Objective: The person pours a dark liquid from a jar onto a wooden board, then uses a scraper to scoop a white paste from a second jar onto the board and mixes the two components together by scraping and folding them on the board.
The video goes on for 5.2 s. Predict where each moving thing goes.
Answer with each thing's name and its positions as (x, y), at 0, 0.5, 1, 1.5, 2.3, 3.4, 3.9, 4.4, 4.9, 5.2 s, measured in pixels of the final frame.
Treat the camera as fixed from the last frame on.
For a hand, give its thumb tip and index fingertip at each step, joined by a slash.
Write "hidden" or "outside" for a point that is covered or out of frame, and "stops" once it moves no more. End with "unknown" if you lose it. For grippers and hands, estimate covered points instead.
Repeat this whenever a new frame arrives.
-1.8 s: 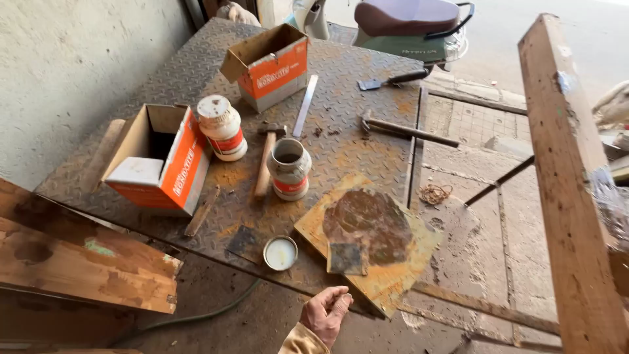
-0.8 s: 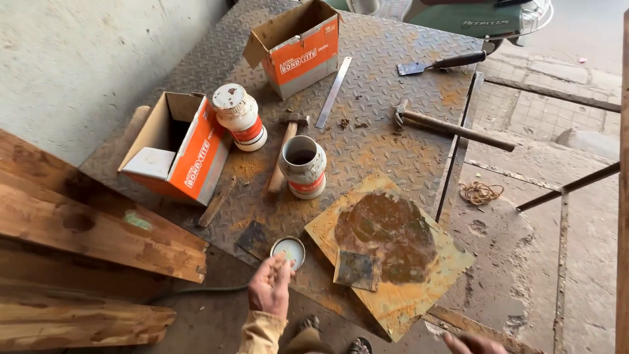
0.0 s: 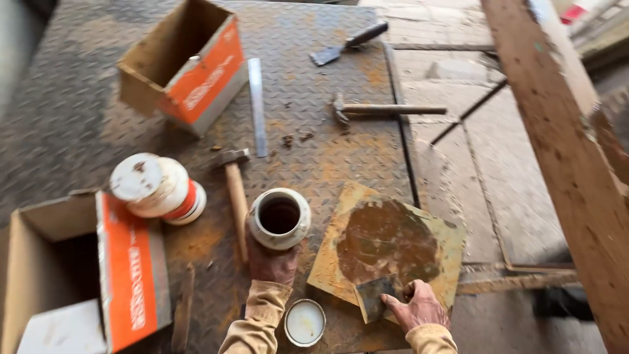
white jar with orange label: (278, 224) (282, 229) (285, 222) (331, 216) (278, 218) (271, 212) (277, 213) (279, 209) (333, 228) (341, 221)
flat square metal scraper: (377, 298) (398, 281) (343, 297) (399, 319) (393, 273) (351, 274) (331, 282) (338, 281) (381, 303) (404, 316)
left hand: (306, 240)/(257, 212) (314, 236)/(298, 209) (320, 230)/(299, 194) (346, 243)/(323, 198) (307, 242)/(275, 195) (311, 238)/(277, 192) (322, 240)/(288, 193) (322, 242)/(289, 193) (360, 259)/(363, 190) (367, 233)/(402, 191)
right hand: (385, 300)/(410, 297) (400, 280)/(410, 275) (342, 298)/(337, 285) (416, 313)/(416, 307) (396, 262)/(400, 262) (359, 267)/(361, 280) (346, 278)/(344, 278) (345, 278)/(347, 276) (397, 305)/(392, 294) (428, 318)/(425, 316)

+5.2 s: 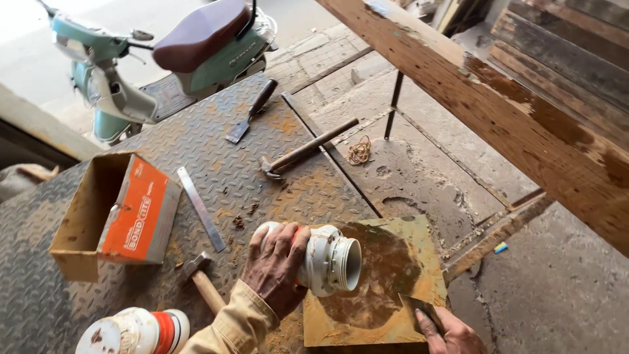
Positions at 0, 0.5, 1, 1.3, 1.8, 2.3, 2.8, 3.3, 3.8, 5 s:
white jar with orange label: (313, 260) (312, 253) (302, 250) (301, 248) (302, 247) (303, 248) (306, 246) (316, 245) stops
flat square metal scraper: (421, 314) (415, 312) (413, 309) (413, 310) (414, 309) (413, 309) (414, 309) (418, 307) (429, 298) (400, 251)
left hand: (303, 274)/(304, 226) (295, 260)/(322, 220) (285, 262)/(318, 218) (284, 260)/(317, 215) (288, 258)/(318, 218) (289, 259)/(318, 217) (298, 269)/(319, 214) (308, 279)/(305, 208) (320, 288)/(291, 211) (316, 278)/(296, 212)
right hand: (420, 312)/(421, 310) (417, 315)/(418, 304) (417, 312)/(417, 302) (417, 311)/(416, 302) (420, 311)/(418, 304) (418, 310)/(416, 301) (418, 310)/(418, 301) (420, 306)/(421, 304) (431, 303)/(430, 295) (412, 262)/(407, 247)

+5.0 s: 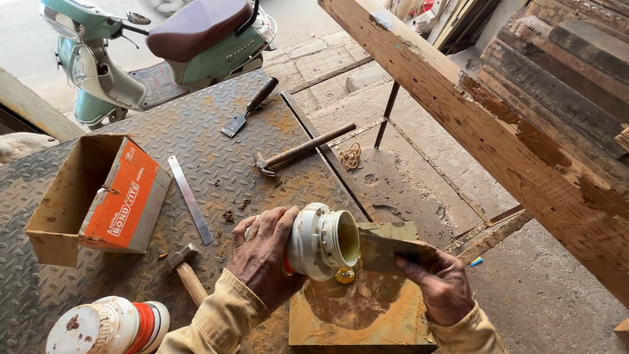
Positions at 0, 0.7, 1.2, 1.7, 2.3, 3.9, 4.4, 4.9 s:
white jar with orange label: (313, 242) (278, 236) (244, 265) (249, 275) (250, 266) stops
round white jar lid: hidden hidden outside outside (267, 322) hidden hidden (227, 251)
flat square metal scraper: (391, 255) (369, 296) (401, 311) (402, 303) stops
left hand: (309, 276)/(295, 207) (297, 269)/(260, 220) (261, 281)/(230, 261) (267, 304)/(212, 280) (241, 314)/(214, 301) (120, 178)/(114, 176) (123, 178)/(107, 163) unknown
right hand: (403, 266)/(400, 250) (378, 309)/(368, 290) (401, 310)/(412, 281) outside (288, 316)/(296, 283) (228, 253)/(231, 243) unknown

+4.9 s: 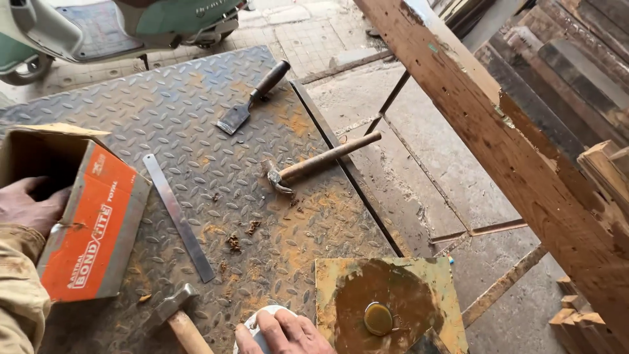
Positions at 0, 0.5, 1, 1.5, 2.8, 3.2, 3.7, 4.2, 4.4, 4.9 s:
white jar with orange label: (263, 336) (263, 336) (263, 336) outside (381, 317) (379, 315) (373, 311) (368, 309) (370, 311) (379, 323)
round white jar lid: (267, 329) outside outside outside stops
flat square metal scraper: (430, 344) (430, 344) (430, 344) (430, 344) outside outside outside outside stops
right hand: (255, 351)/(242, 325) outside outside/(304, 334) outside outside outside outside outside outside outside

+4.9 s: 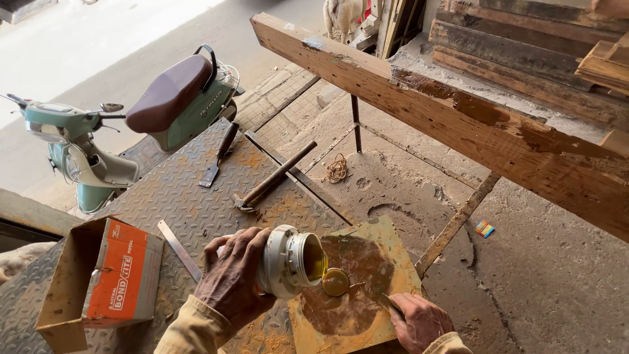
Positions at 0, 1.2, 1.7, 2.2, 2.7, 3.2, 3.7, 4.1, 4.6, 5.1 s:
white jar with orange label: (280, 262) (272, 266) (272, 261) (271, 258) (266, 262) (269, 273) (279, 264) (278, 262) (275, 265) (260, 262)
flat square metal scraper: (394, 306) (347, 247) (340, 248) (338, 260) (337, 283) (354, 286) (333, 267) (332, 267) (332, 271) (346, 307)
left hand: (278, 302)/(272, 227) (279, 300)/(262, 234) (282, 297)/(261, 233) (282, 290)/(257, 230) (290, 290)/(249, 243) (290, 298)/(253, 249) (295, 298)/(264, 239) (292, 296)/(267, 238) (291, 294)/(267, 240) (291, 287)/(245, 245)
right hand: (393, 310)/(391, 298) (373, 253)/(368, 240) (366, 257)/(360, 243) (371, 270)/(364, 256) (369, 288)/(356, 272) (385, 291)/(379, 281) (363, 261)/(358, 256) (367, 262)/(362, 259) (374, 268)/(369, 263) (381, 331)/(372, 311)

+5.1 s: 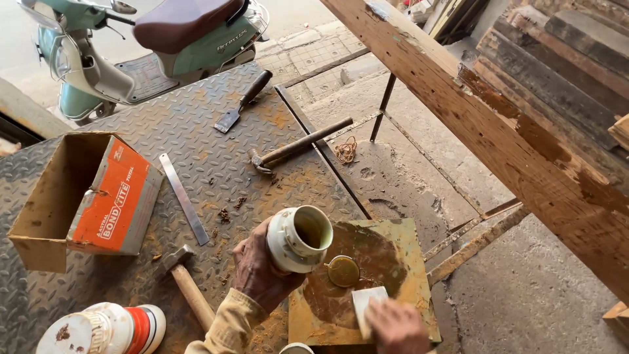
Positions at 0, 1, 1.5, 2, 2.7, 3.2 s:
white jar with orange label: (297, 241) (241, 262) (220, 285) (238, 289) (237, 304) (214, 297)
round white jar lid: (297, 349) (299, 300) (301, 275) (228, 263) (216, 302) (203, 286)
flat square metal scraper: (371, 308) (368, 327) hidden hidden hidden hidden
left hand: (316, 272)/(280, 217) (271, 283)/(212, 249) (248, 302)/(193, 270) (260, 316)/(215, 274) (260, 327)/(217, 279) (246, 309)/(191, 282)
right hand: (377, 329)/(373, 308) outside (306, 264)/(319, 245) (244, 273)/(263, 237) (240, 310)/(230, 261) (221, 301)/(221, 241)

